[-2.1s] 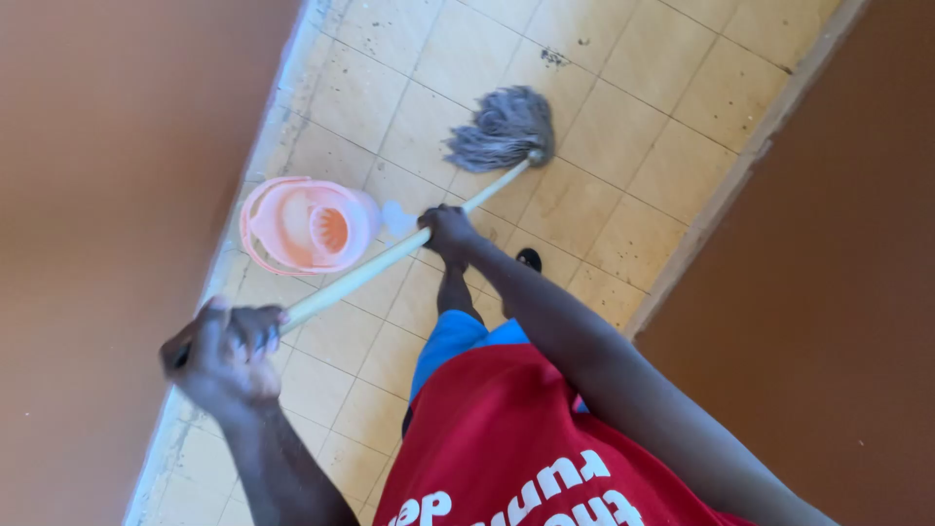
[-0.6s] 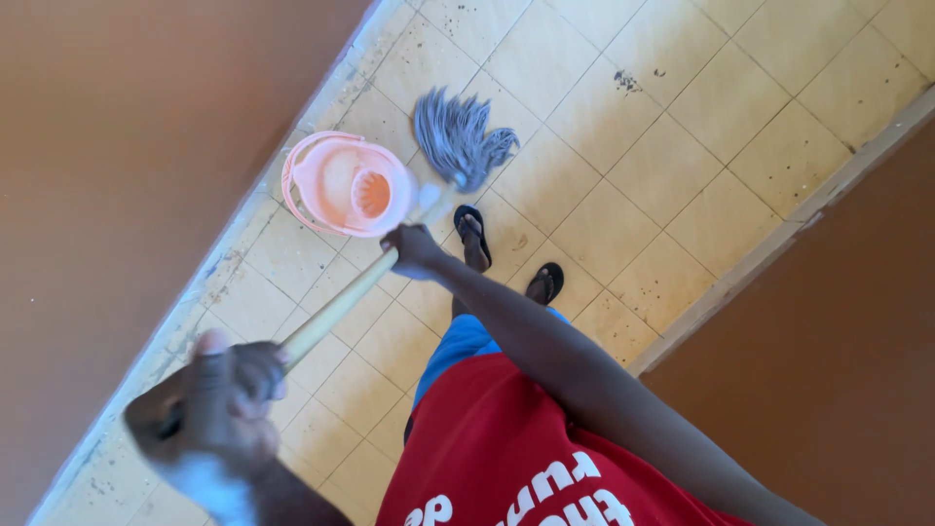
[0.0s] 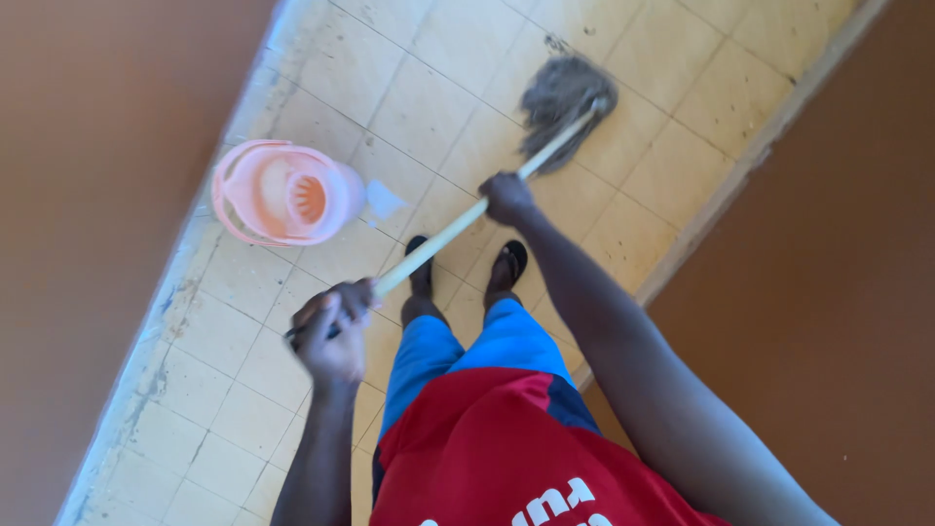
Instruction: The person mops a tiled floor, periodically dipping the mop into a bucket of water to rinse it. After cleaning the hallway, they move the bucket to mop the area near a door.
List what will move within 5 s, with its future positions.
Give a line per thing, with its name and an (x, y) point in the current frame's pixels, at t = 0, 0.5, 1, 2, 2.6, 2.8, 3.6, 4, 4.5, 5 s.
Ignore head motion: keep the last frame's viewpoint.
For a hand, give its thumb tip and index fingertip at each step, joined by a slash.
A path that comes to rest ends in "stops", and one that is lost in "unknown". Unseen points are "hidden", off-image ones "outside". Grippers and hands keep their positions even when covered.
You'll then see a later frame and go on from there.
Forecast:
string mop with pale wooden handle: (475, 212) (585, 188) (429, 253) (437, 375) (522, 446) (498, 468) (527, 520) (547, 452) (458, 395) (469, 444)
left hand: (326, 299)/(337, 327) (521, 158)/(498, 200) (361, 394)/(311, 404) (245, 445)/(247, 476) (575, 492)/(538, 508) (565, 469)/(533, 479) outside outside outside (366, 507)/(336, 525)
right hand: (491, 207)/(485, 199) (571, 190)/(587, 182) (430, 226)/(440, 230) (448, 344)/(447, 340) (507, 380)/(513, 385) (481, 422)/(484, 422) (516, 454)/(522, 450) (536, 364)/(538, 345) (429, 316)/(444, 317) (456, 380)/(462, 387)

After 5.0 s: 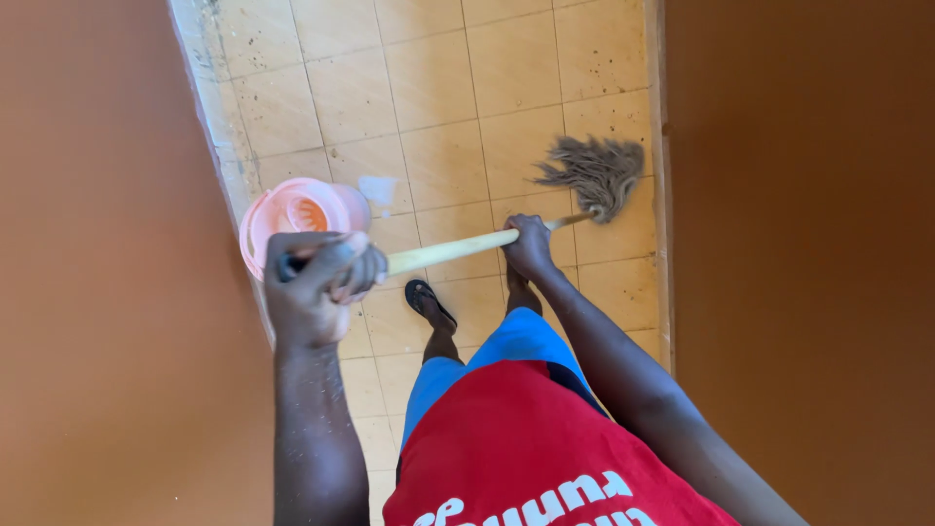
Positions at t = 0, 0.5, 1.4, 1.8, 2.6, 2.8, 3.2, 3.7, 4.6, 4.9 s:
string mop with pale wooden handle: (503, 237) (360, 314) (387, 384) (413, 404) (371, 453) (413, 448) (519, 441) outside outside outside
left hand: (343, 242)/(335, 277) (232, 475)/(217, 519) (191, 476)/(197, 501) (278, 525)/outside outside outside (423, 517)/(415, 519) outside outside outside
right hand: (495, 234)/(505, 236) (390, 279)/(400, 280) (416, 350)/(422, 345) (448, 354)/(450, 353) (390, 395)/(392, 385) (425, 398)/(425, 388) (529, 389)/(534, 391) (420, 438)/(427, 439) (397, 498)/(397, 489) (471, 492)/(475, 489)

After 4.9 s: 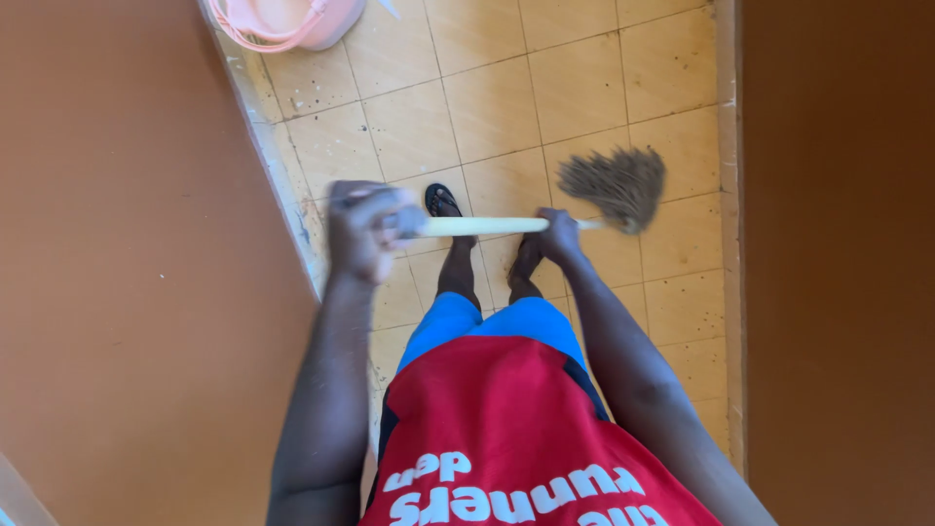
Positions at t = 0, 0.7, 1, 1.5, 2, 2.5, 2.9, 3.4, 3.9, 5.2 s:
string mop with pale wooden handle: (532, 225) (432, 196) (363, 218) (457, 186) (663, 193) (689, 312) (681, 280) (530, 257) (571, 341) (462, 483)
left hand: (399, 196)/(384, 213) (297, 321)/(295, 330) (132, 401)/(172, 448) (240, 315)/(263, 354) (677, 159)/(632, 188) (780, 296)/(766, 314) (833, 428)/(778, 430) (431, 419)/(431, 451) (485, 325)/(470, 345) outside
right hand: (529, 228)/(534, 226) (430, 197)/(433, 194) (358, 227)/(365, 216) (451, 183)/(451, 179) (613, 172)/(619, 174) (632, 294)/(640, 299) (611, 235)/(618, 243) (485, 231)/(491, 223) (551, 321)/(558, 319) (452, 421)/(454, 418)

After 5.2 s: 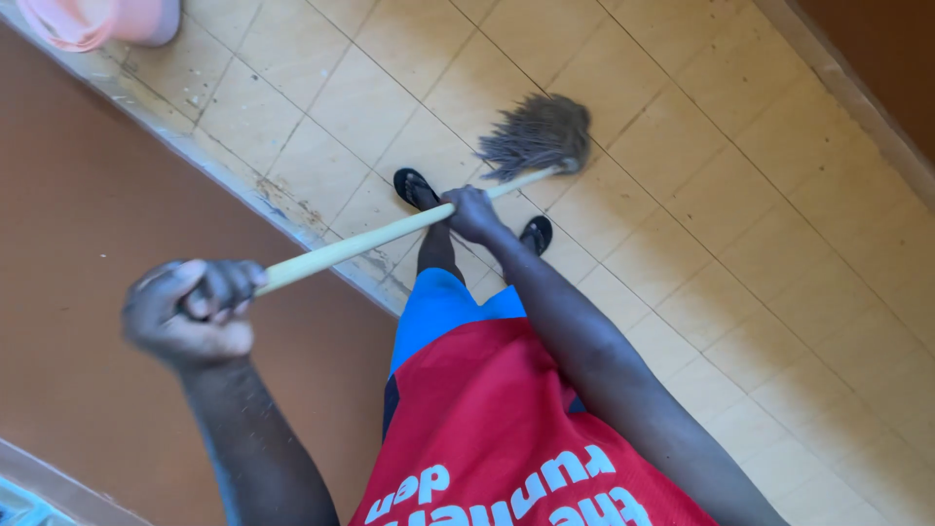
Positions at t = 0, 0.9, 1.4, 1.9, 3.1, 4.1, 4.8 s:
string mop with pale wooden handle: (440, 213) (483, 212) (391, 188) (607, 174) (824, 236) (806, 265) outside
left hand: (176, 275)/(191, 319) (385, 296)/(370, 317) (225, 371)/(203, 377) (432, 244)/(438, 282) outside outside outside
right hand: (441, 213)/(443, 211) (487, 196)/(497, 198) (368, 190)/(385, 186) (562, 180)/(569, 174) (712, 209)/(719, 208) (685, 211)/(695, 205) (929, 339)/outside

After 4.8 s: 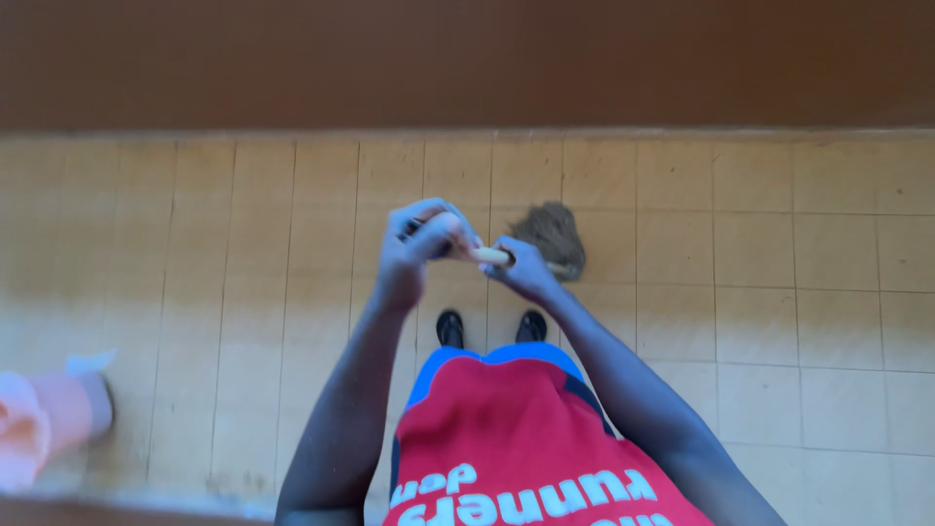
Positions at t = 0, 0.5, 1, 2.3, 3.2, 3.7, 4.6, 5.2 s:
string mop with pale wooden handle: (498, 257) (578, 253) (592, 247) (631, 218) (660, 160) (569, 192) (510, 282) (418, 209)
left hand: (452, 226)/(456, 244) outside unknown
right hand: (482, 271)/(491, 261) (563, 215)/(588, 237) (588, 202)/(604, 228) (648, 113)/(629, 99) outside (532, 92)/(533, 84) (521, 286)/(518, 284) (419, 224)/(415, 223)

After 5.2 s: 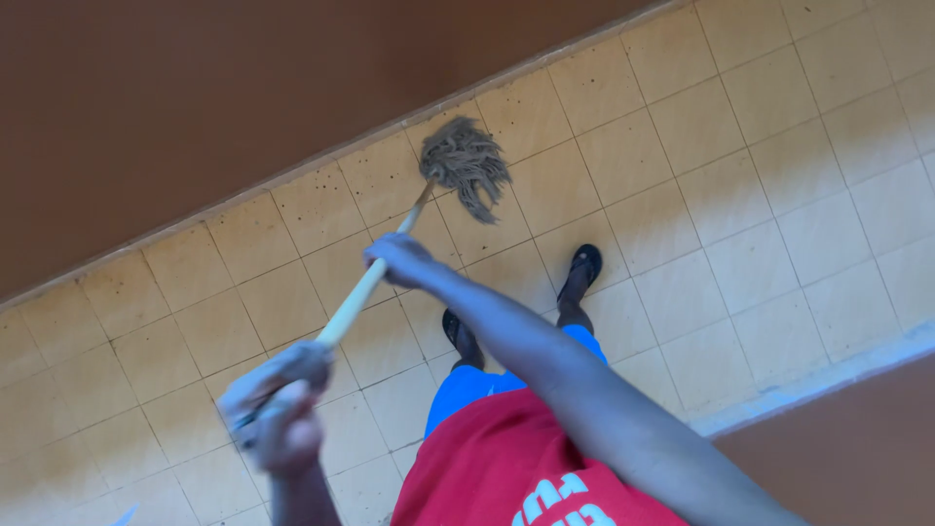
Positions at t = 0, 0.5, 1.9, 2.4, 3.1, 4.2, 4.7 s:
string mop with pale wooden handle: (374, 273) (504, 204) (531, 226) (733, 230) (914, 216) outside outside
left hand: (295, 398)/(307, 392) (398, 307)/(414, 315) (411, 254)/(423, 273) (707, 202)/(701, 218) outside outside unknown
right hand: (378, 269)/(374, 270) (497, 213)/(496, 213) (505, 245)/(503, 244) (694, 245)/(690, 248) (782, 224)/(785, 225) outside outside

